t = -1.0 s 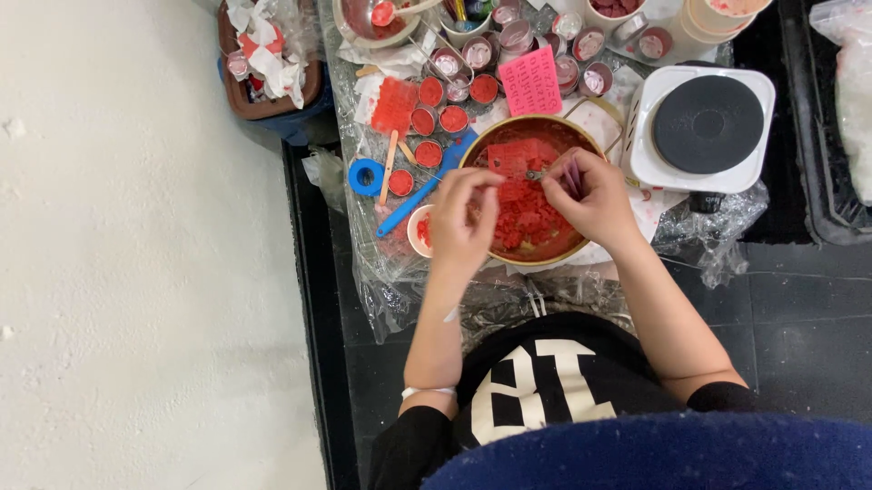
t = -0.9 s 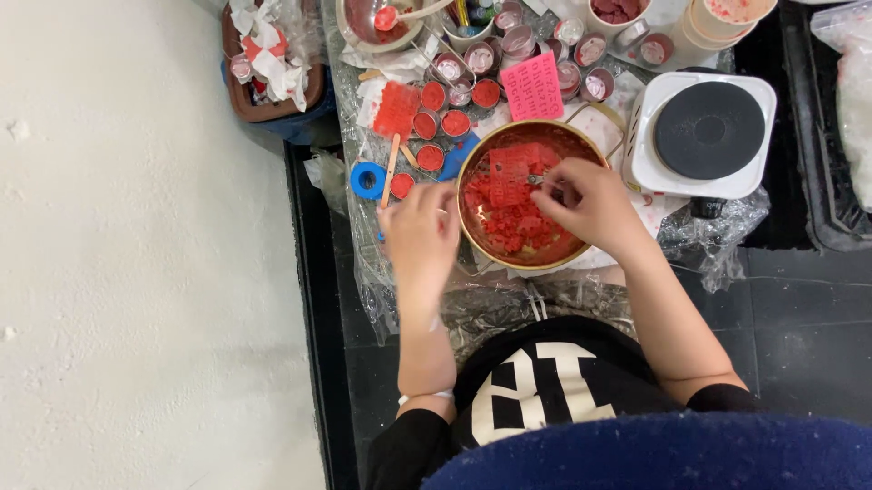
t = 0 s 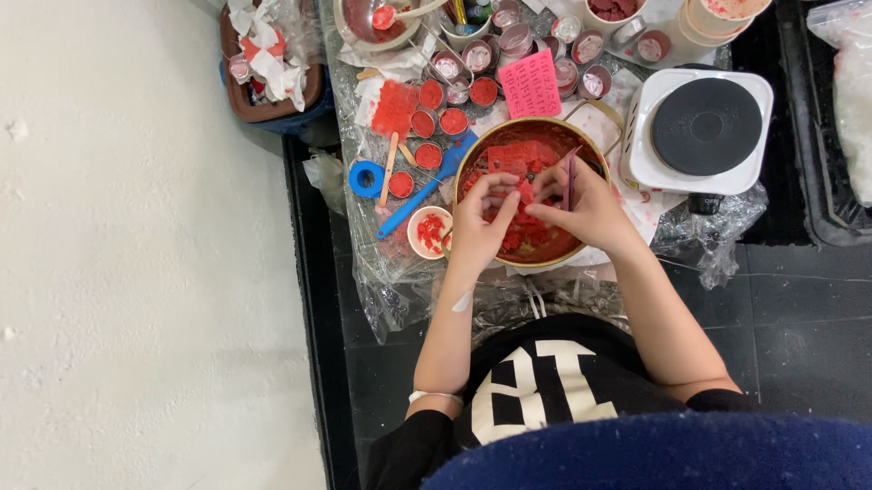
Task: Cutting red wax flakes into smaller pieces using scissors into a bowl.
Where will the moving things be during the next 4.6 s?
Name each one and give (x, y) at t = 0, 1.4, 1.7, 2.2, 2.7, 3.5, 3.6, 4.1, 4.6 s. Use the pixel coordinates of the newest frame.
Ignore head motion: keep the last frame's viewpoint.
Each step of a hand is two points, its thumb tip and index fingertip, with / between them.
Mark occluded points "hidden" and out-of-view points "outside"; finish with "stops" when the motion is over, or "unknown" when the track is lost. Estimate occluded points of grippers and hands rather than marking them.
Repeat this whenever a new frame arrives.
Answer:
left hand: (518, 197)/(516, 181) (516, 196)/(525, 181) (520, 206)/(520, 177) (514, 200)/(515, 184) (517, 202)/(519, 190) (525, 202)/(521, 196) (526, 203)/(522, 197) (523, 205)/(523, 201) (519, 199)/(517, 193)

